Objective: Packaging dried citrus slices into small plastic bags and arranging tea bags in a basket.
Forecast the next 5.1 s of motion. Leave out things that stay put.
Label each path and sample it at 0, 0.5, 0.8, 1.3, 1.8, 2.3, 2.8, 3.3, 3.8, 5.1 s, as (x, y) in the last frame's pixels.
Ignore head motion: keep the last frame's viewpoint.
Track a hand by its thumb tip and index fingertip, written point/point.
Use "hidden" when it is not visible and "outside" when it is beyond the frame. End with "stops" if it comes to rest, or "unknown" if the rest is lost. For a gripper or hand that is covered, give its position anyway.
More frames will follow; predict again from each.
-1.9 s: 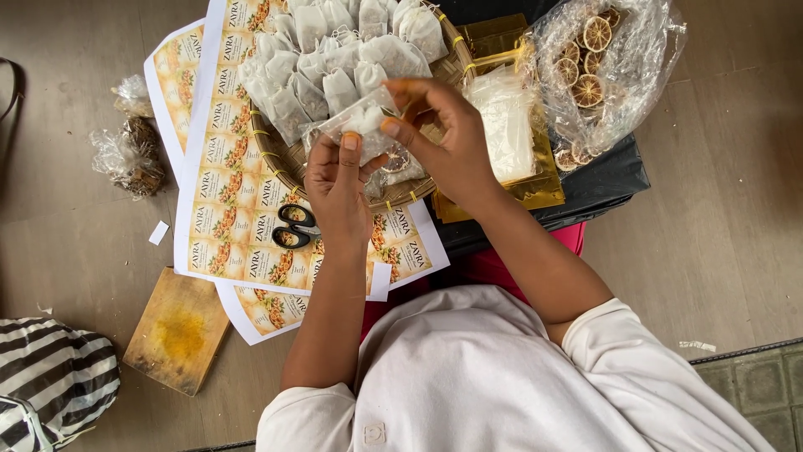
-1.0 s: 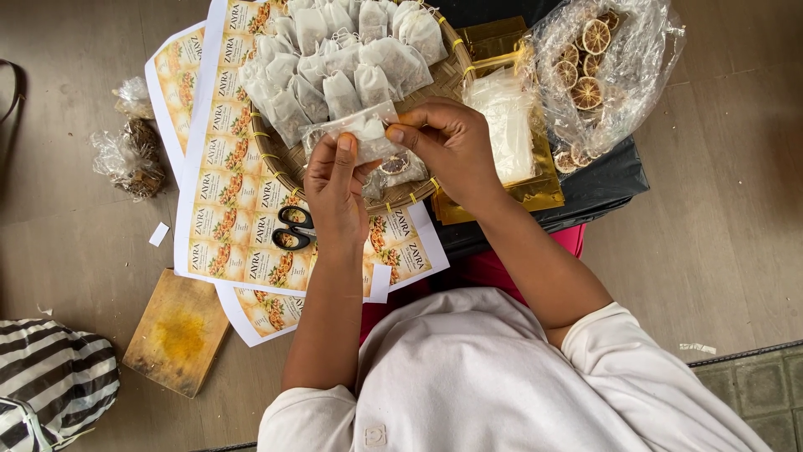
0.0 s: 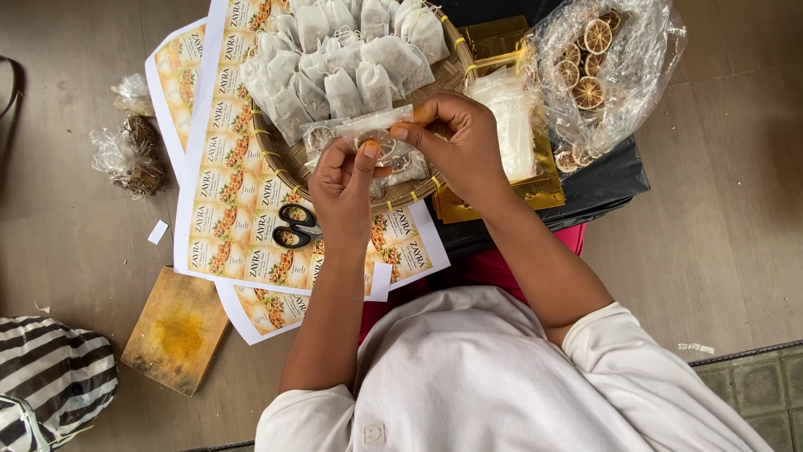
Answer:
clear packet with tea bag and citrus slice: (371, 138) (372, 137) (371, 139) (371, 133) (370, 125) (409, 101) (404, 150) (408, 132) (405, 130) (378, 156)
clear packet with tea bag and citrus slice: hidden hidden hidden hidden hidden (322, 171) (322, 166) (322, 160) (322, 154) hidden
left hand: (372, 148)/(374, 141) (351, 143)/(352, 140) (350, 143)/(350, 143) (355, 146)/(350, 136) (359, 144)/(346, 131) (318, 161)/(308, 133) (359, 184)/(338, 151) (346, 181)/(341, 155) (313, 170)/(312, 154) (368, 183)/(349, 149)
right hand: (395, 129)/(405, 130) (392, 133)/(401, 126) (394, 131)/(406, 130) (393, 125)/(411, 126) (398, 123)/(406, 111) (439, 101)/(434, 69) (431, 135)/(416, 117) (441, 125)/(429, 112) (439, 122)/(430, 106) (407, 168)/(384, 121)

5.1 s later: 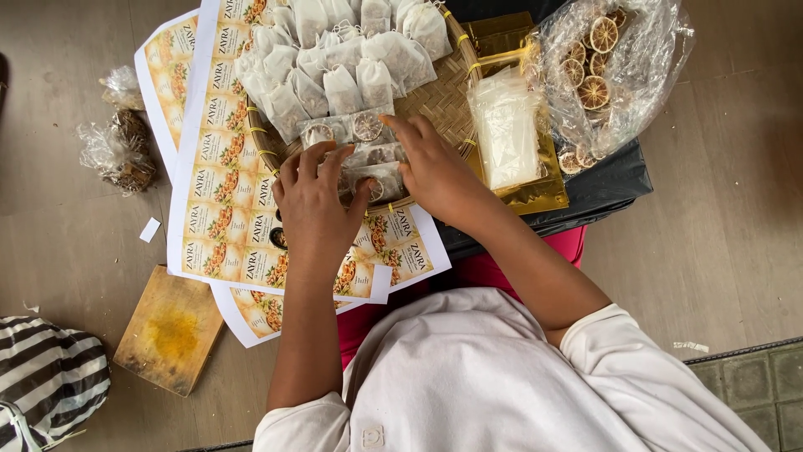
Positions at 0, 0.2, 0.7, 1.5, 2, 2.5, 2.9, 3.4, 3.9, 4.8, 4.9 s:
stack of small plastic bags: (507, 128) (507, 128) (517, 143) (420, 158) (394, 172) (392, 164) (376, 184) (366, 183) (349, 188) (361, 190) (357, 187)
left hand: (369, 185)/(350, 150) (368, 186)/(351, 146) (463, 177)/(440, 143) (403, 169)/(401, 150) (375, 163)/(372, 138) (361, 162)/(338, 127) (384, 178)/(318, 105) (378, 173)/(314, 106) (352, 165)/(275, 107) (384, 184)/(279, 106) (371, 181)/(279, 107)
right hand: (410, 170)/(386, 121) (414, 160)/(390, 118) (493, 126)/(500, 107) (431, 123)/(434, 99) (404, 138)/(404, 131) (409, 141)/(407, 132) (395, 164)/(391, 152) (403, 146)/(396, 144) (394, 181)/(385, 160) (389, 170)/(394, 178) (396, 163)/(396, 165)

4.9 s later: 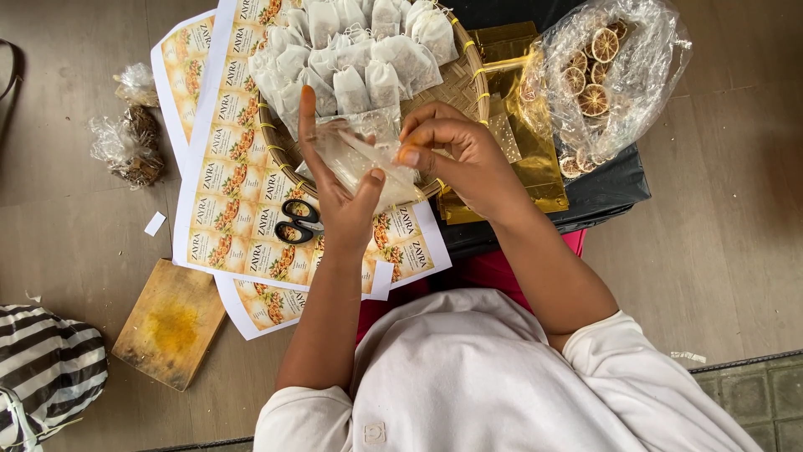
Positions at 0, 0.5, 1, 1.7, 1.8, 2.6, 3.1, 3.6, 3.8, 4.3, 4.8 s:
stack of small plastic bags: (366, 167) (362, 161) (461, 107) (513, 116) stops
small dotted clear plastic bag: hidden hidden hidden hidden hidden (387, 133) (395, 138) (394, 155) (393, 152) (393, 135) (388, 131)
left hand: (378, 172)/(293, 96) (369, 142)/(291, 92) (370, 166)/(302, 90) (374, 154)/(315, 95) (379, 153)/(323, 93) (366, 136)/(370, 136) (400, 157)/(368, 129) (385, 151)/(385, 153) (385, 147)/(377, 153) (398, 149)/(381, 155) (400, 160)/(388, 169)
right hand: (402, 154)/(402, 157) (450, 137)/(439, 132) (490, 111)/(500, 108) (515, 103)/(556, 67) (512, 72)/(553, 41) (407, 153)/(413, 101) (422, 128)/(435, 68) (412, 127)/(437, 94) (426, 121)/(414, 113) (402, 142)/(410, 140) (395, 163)/(404, 141)

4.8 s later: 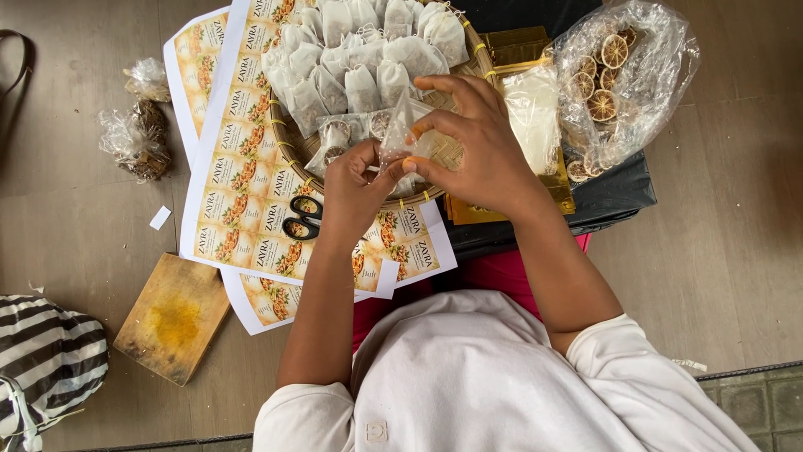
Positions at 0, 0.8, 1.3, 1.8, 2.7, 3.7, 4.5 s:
small dotted clear plastic bag: (400, 131) (404, 152) (406, 148) (389, 138) (351, 129) (398, 144) (400, 144)
white tea bag: (394, 80) (394, 80) (394, 80) (394, 80) (401, 87) (405, 150) (400, 155)
left hand: (410, 160)/(398, 169) (398, 185)/(421, 146) (409, 185)/(416, 139) (396, 165)/(406, 138) (368, 158)/(371, 125) (401, 160)/(412, 147) (401, 152)/(403, 136)
right hand: (406, 163)/(415, 141) (405, 168)/(420, 164) (407, 172)/(414, 165) (419, 151)/(410, 132) (413, 86)/(415, 78) (402, 134)/(401, 115) (414, 145)/(399, 141)

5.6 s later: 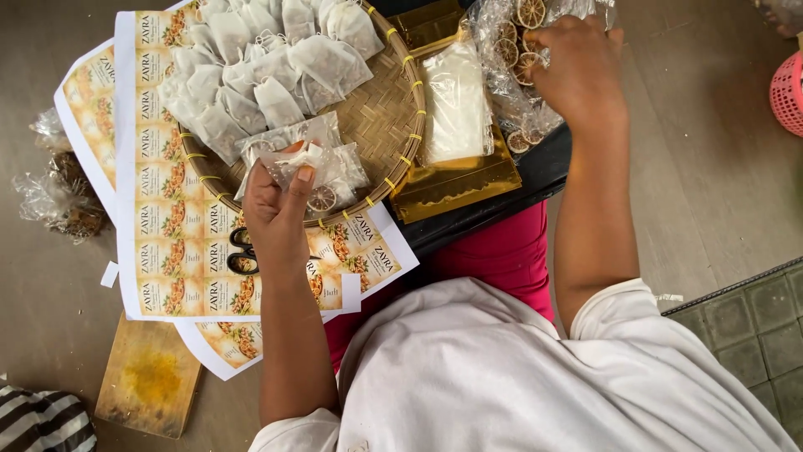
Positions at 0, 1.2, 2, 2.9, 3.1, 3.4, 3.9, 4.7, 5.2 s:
small dotted clear plastic bag: (299, 168) (319, 176) (316, 165) (321, 159) (317, 164) (334, 181) (347, 177) (305, 169) (308, 155)
white tea bag: (301, 171) (319, 182) (323, 187) hidden hidden hidden hidden hidden hidden
dried citrus slice: hidden (322, 138) (319, 157) (325, 174) (324, 176) (337, 189) (351, 191) (310, 187) (317, 170)
left hand: (307, 170)/(298, 150) (321, 183)/(325, 170) (308, 177)/(322, 151) (304, 169)/(314, 137) (298, 166)/(316, 142) (317, 171)/(330, 204) (331, 174)/(346, 156) (283, 172)/(302, 151) (294, 166)/(299, 134)
right hand: (528, 68)/(528, 36) (332, 126)/(331, 110) (325, 141)/(321, 131) (317, 162)/(315, 153) (315, 161)/(309, 151) (302, 160)/(332, 147) (342, 116)/(337, 123) (433, 89)/(428, 77) (389, 90)/(398, 85)

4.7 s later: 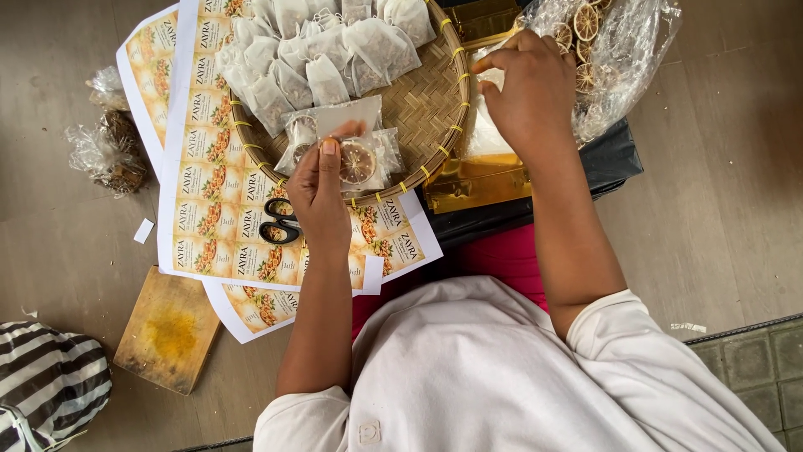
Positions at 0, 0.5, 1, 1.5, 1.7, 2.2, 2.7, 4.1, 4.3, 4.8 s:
small dotted clear plastic bag: (353, 144) (357, 132) (369, 148) (363, 144) (365, 144) (376, 135) (378, 139) (394, 162) (390, 156) (370, 138)
dried citrus slice: (355, 162) (363, 147) (373, 162) (365, 157) (368, 154) (384, 150) (383, 152) (392, 164) (388, 156) (370, 138)
left hand: (333, 144)/(352, 127) (343, 140)/(350, 110) (350, 148)/(366, 127) (335, 154)/(347, 134) (336, 151)/(359, 130) (365, 144)/(352, 117) (362, 140)/(355, 133) (340, 156)/(378, 162) (378, 165)/(369, 156) (364, 149)/(370, 141)
right hand: (481, 83)/(477, 71) (446, 74)/(453, 72) (378, 152)/(386, 134) (371, 137)/(402, 67) (375, 131)/(379, 96) (387, 124)/(393, 98) (389, 137)/(392, 99) (414, 130)/(410, 142) (409, 125)/(409, 135) (401, 116)/(403, 106)

